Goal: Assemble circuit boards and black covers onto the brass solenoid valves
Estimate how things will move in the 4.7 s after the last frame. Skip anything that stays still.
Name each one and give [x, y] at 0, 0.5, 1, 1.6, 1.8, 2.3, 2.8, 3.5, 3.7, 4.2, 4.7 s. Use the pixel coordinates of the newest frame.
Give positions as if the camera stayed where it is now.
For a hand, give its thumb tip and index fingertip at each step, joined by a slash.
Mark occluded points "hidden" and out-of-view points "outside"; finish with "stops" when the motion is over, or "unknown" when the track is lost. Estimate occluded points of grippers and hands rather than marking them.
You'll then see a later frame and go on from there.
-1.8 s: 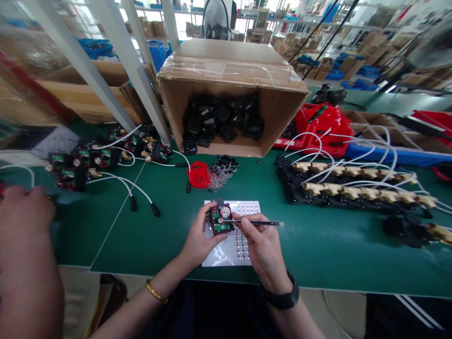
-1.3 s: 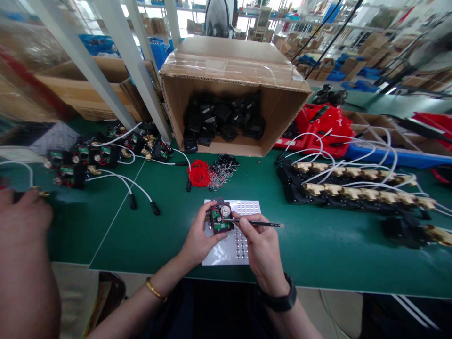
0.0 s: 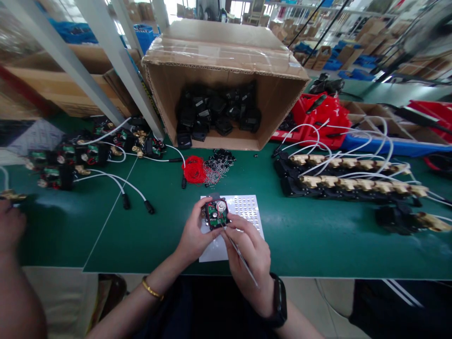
brass solenoid valve with circuit board and white cable: [216, 214] [216, 215] [216, 218] [218, 216] [218, 217] [217, 224] [218, 227] [218, 218] [217, 216] [216, 217] [215, 218]
black tweezers: [240, 256] [232, 214] [237, 217] [244, 222] [243, 224] [242, 221] [235, 205] [234, 196] [250, 195] [263, 228] [250, 241]
left hand: [223, 229]/[211, 200] [222, 231]/[211, 201] [215, 222]/[213, 206] [212, 229]/[210, 198] [213, 228]/[213, 201] [209, 220]/[213, 210] [216, 217]/[216, 216] [214, 204]/[213, 204] [212, 204]/[211, 203] [209, 208]/[208, 207] [208, 207]/[207, 207]
right hand: [230, 239]/[222, 234] [218, 221]/[222, 200] unknown

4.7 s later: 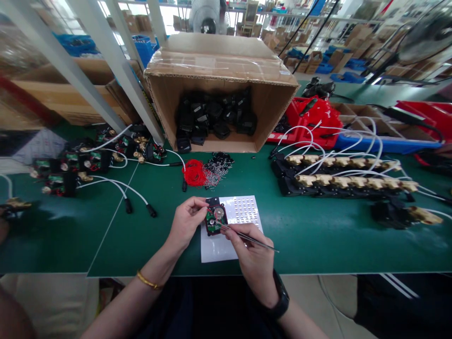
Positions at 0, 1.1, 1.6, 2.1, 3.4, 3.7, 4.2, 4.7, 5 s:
brass solenoid valve with circuit board and white cable: [215, 218] [209, 210] [213, 209] [215, 207] [219, 213] [221, 216] [228, 212] [227, 216] [227, 222]
black tweezers: [250, 238] hidden hidden hidden [244, 217] [244, 220] [252, 218] [239, 235] [254, 189]
black plastic cover: hidden hidden [263, 200] [248, 208] [230, 212] [224, 216] [236, 213] [226, 224] [228, 230]
left hand: [209, 208]/[208, 208] [205, 203]/[204, 203] [209, 200]/[208, 202] [217, 215]/[211, 201] [233, 228]/[221, 200] [217, 206]/[222, 200] [206, 208]/[204, 190] [196, 173]/[200, 174] [223, 179]/[226, 178]
right hand: [228, 232]/[228, 229] [194, 143]/[195, 131] [268, 211]/[259, 190] [248, 200]/[243, 197] [234, 218]/[231, 212] [226, 225]/[227, 214] [241, 224]/[238, 214] [245, 233]/[230, 224] [246, 191]/[241, 190]

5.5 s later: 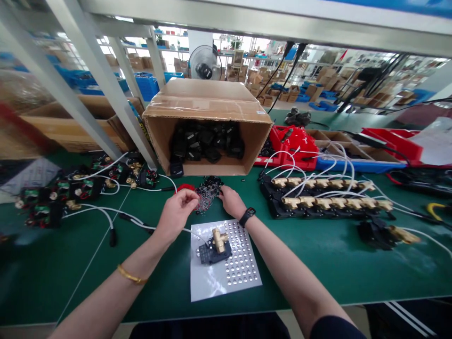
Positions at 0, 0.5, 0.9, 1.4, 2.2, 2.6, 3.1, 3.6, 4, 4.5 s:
brass solenoid valve with circuit board and white cable: [215, 248] [215, 248] [215, 248] [215, 248] [215, 248] [215, 248] [215, 248] [215, 248] [215, 248] [207, 268]
black tweezers: [238, 219] [232, 223] [235, 230] [237, 224] [253, 239] [247, 251] [236, 253] [238, 253] [234, 269] [227, 266]
black plastic cover: [216, 256] [216, 256] [216, 256] [216, 256] [216, 256] [216, 256] [216, 256] [216, 256] [216, 256] [209, 279]
left hand: [198, 202]/[200, 202] [185, 245]/[184, 245] [201, 238]/[200, 237] [202, 246]/[206, 247] [196, 263]/[204, 255] [208, 203]/[208, 204] [220, 196]/[218, 194] [195, 200]/[195, 201] [163, 266]/[161, 273] [191, 291]/[191, 294]
right hand: [222, 198]/[219, 197] [226, 231]/[224, 229] [230, 234]/[224, 236] [230, 224]/[223, 221] [244, 239]/[240, 234] [239, 252]/[236, 253] [237, 256]/[231, 255] [236, 255]/[231, 254] [233, 264]/[226, 261] [222, 285]/[220, 250]

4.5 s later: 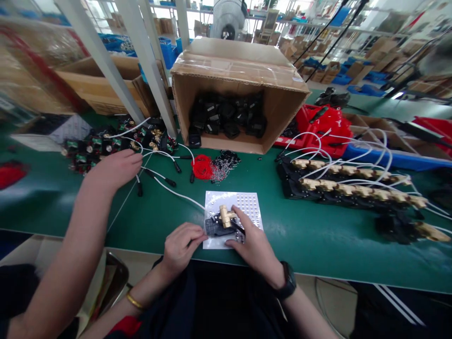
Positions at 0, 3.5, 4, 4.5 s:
black tweezers: [238, 227] hidden hidden [231, 211]
brass solenoid valve with circuit board and white cable: hidden [73, 157] outside [206, 218]
left hand: [206, 238]/[206, 240] [93, 162]/[84, 161] [40, 187]/outside [207, 224]/[207, 194]

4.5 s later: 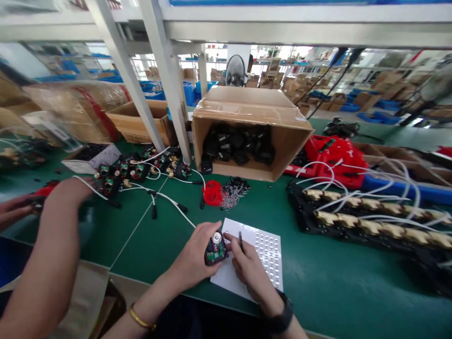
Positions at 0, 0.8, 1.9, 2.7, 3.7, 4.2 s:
black tweezers: [241, 243] [261, 256] [276, 253] [275, 253] [262, 243] [261, 242]
brass solenoid valve with circuit board and white cable: [215, 249] [217, 237] [234, 269] [231, 252] [229, 236] [229, 235]
left hand: [216, 255]/[217, 222] [225, 255]/[217, 223] [235, 293]/[243, 241] [237, 275]/[236, 238] [236, 255]/[227, 223] [236, 254]/[226, 222]
right hand: [233, 240]/[224, 237] [260, 257]/[260, 239] [260, 243]/[261, 248] [260, 246]/[263, 249] [251, 237]/[253, 240] [249, 237]/[251, 239]

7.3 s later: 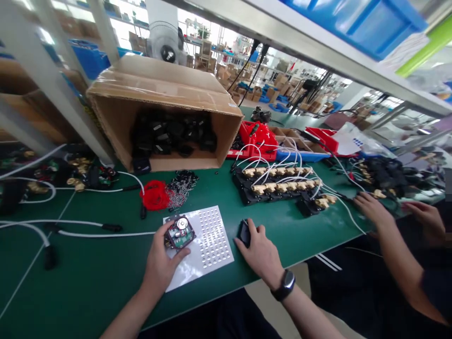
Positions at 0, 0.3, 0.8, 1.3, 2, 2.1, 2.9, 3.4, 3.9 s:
black tweezers: hidden hidden hidden hidden hidden [204, 234] [205, 241] [197, 244] [250, 224]
brass solenoid valve with circuit board and white cable: [180, 234] [192, 249] [193, 250] [190, 252] [182, 243] [182, 243] [184, 242] [187, 245] [184, 239]
black plastic cover: [244, 234] [225, 234] [203, 247] [203, 245] [189, 243] [186, 243] [187, 242] [190, 247] [218, 225]
left hand: [186, 245]/[171, 223] [204, 262]/[199, 234] [205, 263]/[191, 224] [205, 266]/[192, 227] [187, 261]/[179, 225] [174, 244]/[182, 223] [193, 260]/[184, 225] [194, 257]/[188, 227] [193, 252]/[181, 226]
right hand: [241, 237]/[249, 219] [233, 229]/[223, 222] [203, 248]/[199, 225] [207, 240]/[197, 228] unknown

